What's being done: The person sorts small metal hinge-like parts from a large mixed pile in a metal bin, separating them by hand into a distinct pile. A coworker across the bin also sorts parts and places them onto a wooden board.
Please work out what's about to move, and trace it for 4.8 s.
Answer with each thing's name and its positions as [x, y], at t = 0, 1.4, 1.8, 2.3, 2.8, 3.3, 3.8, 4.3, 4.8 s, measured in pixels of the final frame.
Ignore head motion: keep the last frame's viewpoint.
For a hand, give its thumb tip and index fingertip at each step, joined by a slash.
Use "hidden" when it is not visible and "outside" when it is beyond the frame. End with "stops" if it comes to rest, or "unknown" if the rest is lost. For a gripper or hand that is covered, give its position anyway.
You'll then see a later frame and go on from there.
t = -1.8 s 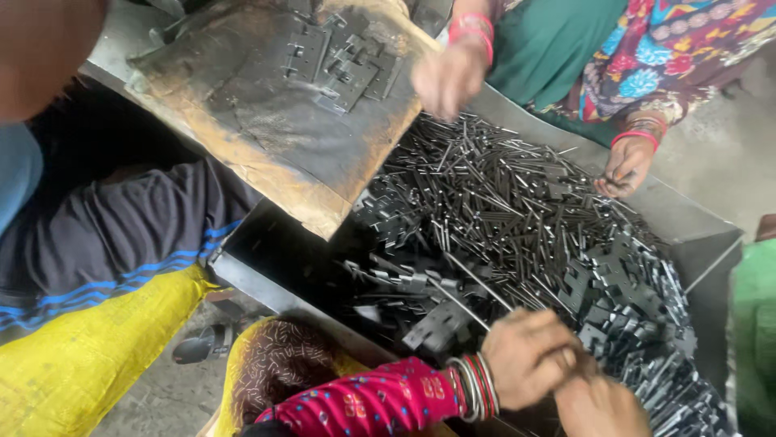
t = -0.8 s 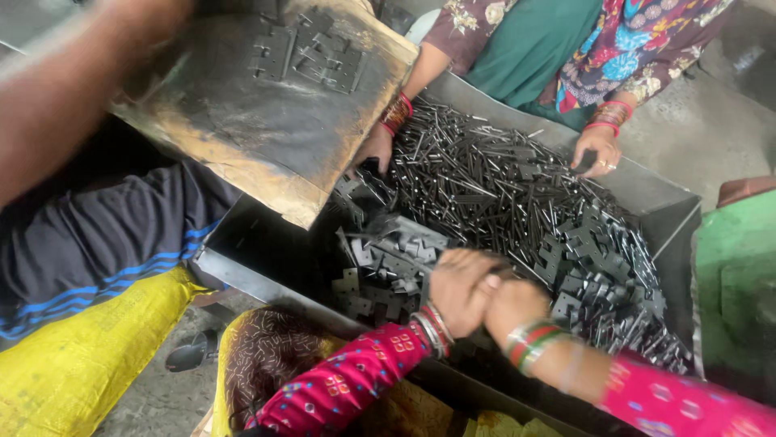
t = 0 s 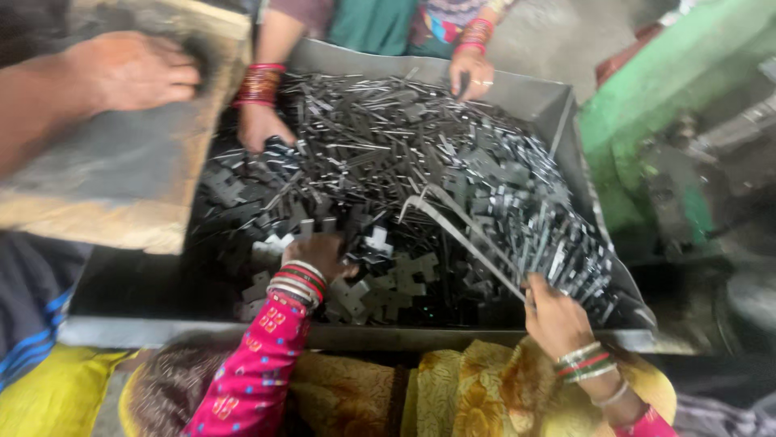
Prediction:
bent wire rake: [473, 246] [577, 246] stops
steel hinge leaf: hidden [369, 249] [376, 241] [381, 231] [254, 134] [17, 148] stops
steel hinge leaf: hidden [556, 240] [449, 222] [462, 251] hidden hidden hidden hidden hidden
steel hinge leaf: hidden hidden hidden hidden hidden hidden hidden [322, 180] [402, 250]
steel hinge leaf: hidden hidden hidden hidden [499, 219] [484, 226] [448, 237] [459, 217] [414, 247]
left hand: [349, 264]/[333, 248] [365, 221]/[362, 228] [377, 239]/[376, 235] [385, 229]/[386, 227] [244, 173]/[238, 167] [248, 175]/[241, 157] [373, 232]/[374, 230] [310, 197]/[313, 173] [408, 262]/[399, 232]
right hand: [530, 294]/[535, 282] [594, 220]/[559, 214] [441, 225]/[451, 226] [466, 232]/[454, 232] [477, 224]/[489, 234] [468, 229]/[476, 230] [441, 241]/[440, 237] [450, 225]/[453, 219] [420, 230]/[403, 239]

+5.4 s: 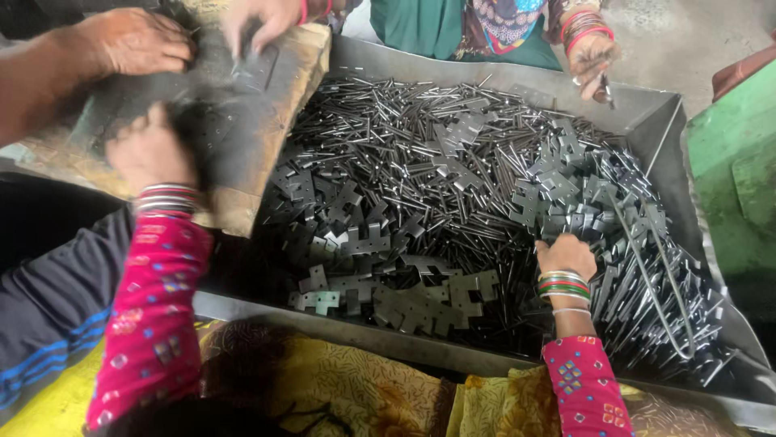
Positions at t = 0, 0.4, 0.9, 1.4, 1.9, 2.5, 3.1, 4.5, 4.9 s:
steel hinge leaf: [200, 127] [215, 135] stops
steel hinge leaf: hidden hidden [361, 196] [393, 171] [473, 226] [452, 200] [346, 140] [226, 128] [226, 128]
steel hinge leaf: [560, 228] [517, 243] [494, 234] [538, 247] [481, 236] [526, 229] [479, 251] stops
steel hinge leaf: hidden hidden hidden hidden hidden hidden [543, 209] [178, 140] [178, 140]
steel hinge leaf: hidden hidden hidden hidden hidden hidden hidden [484, 210] [588, 206]
left hand: [175, 137]/[166, 119] [296, 156]/[298, 145] [376, 243]/[379, 235] [360, 187]/[360, 164] [434, 246]/[441, 221] [416, 219]/[419, 198] [326, 173]/[333, 143] [389, 206]/[377, 204] [344, 166]/[343, 143]
right hand: [536, 242]/[561, 249] [520, 230]/[530, 230] [485, 238]/[490, 236] [538, 223]/[535, 222] [479, 230]/[483, 234] [539, 213]/[541, 215] [564, 210]/[551, 202] [479, 219]/[492, 214] [554, 199]/[558, 202]

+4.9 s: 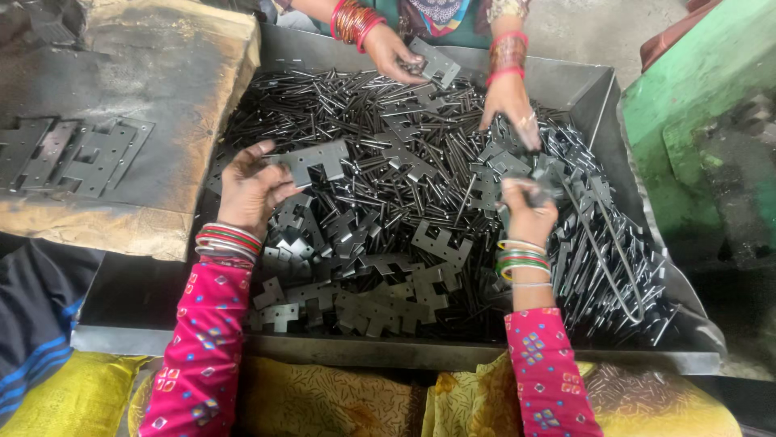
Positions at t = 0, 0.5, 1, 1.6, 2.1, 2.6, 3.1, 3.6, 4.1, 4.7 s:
steel hinge leaf: [309, 161] [403, 232] [186, 137] [133, 155] [133, 155] [133, 155] [133, 155] hidden hidden hidden
steel hinge leaf: [537, 188] [411, 234] hidden hidden hidden hidden hidden hidden hidden hidden
steel hinge leaf: hidden hidden hidden hidden [347, 206] [327, 183] [406, 212] [202, 127] [128, 161] hidden
steel hinge leaf: hidden hidden [431, 240] [486, 220] [432, 202] [523, 209] [429, 217] hidden hidden hidden
steel hinge leaf: hidden hidden hidden hidden hidden hidden hidden hidden [362, 232] [381, 211]
steel hinge leaf: hidden hidden hidden hidden hidden hidden hidden [507, 173] [551, 162] [428, 213]
left hand: [287, 172]/[284, 146] [400, 242]/[394, 210] [184, 155]/[171, 121] [378, 237]/[364, 228] [357, 210]/[356, 197] [321, 198]/[330, 174] [394, 237]/[389, 205] [189, 167]/[183, 143] [364, 229]/[355, 212] [364, 200]/[366, 206]
right hand: [504, 184]/[509, 187] [423, 218]/[414, 218] [432, 261]/[441, 241] [494, 218]/[482, 201] [422, 210]/[436, 212] [514, 193]/[508, 193] [431, 219]/[428, 215] [501, 190]/[503, 187] [557, 193]/[559, 180] [421, 222]/[442, 219]

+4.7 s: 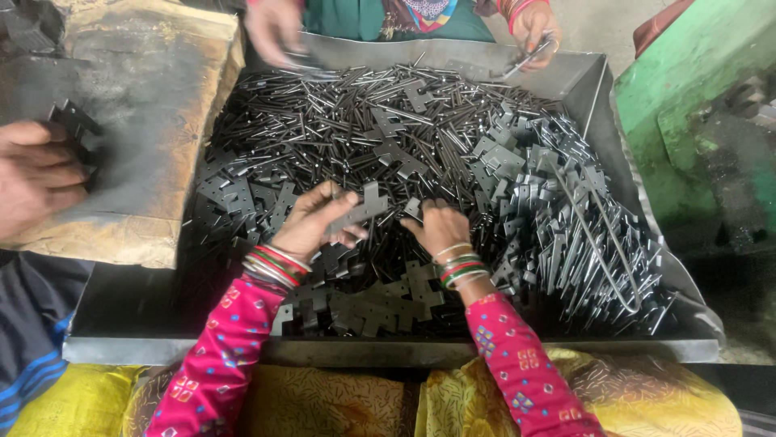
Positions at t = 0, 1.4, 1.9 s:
steel hinge leaf: [361, 209] [239, 130] [100, 169]
steel hinge leaf: hidden [543, 177] [488, 198]
left hand: [345, 198]/[347, 204] [212, 174]/[210, 145] [237, 184]/[225, 168]
right hand: [408, 218]/[430, 214] [524, 192]/[535, 188] [485, 189]/[496, 186]

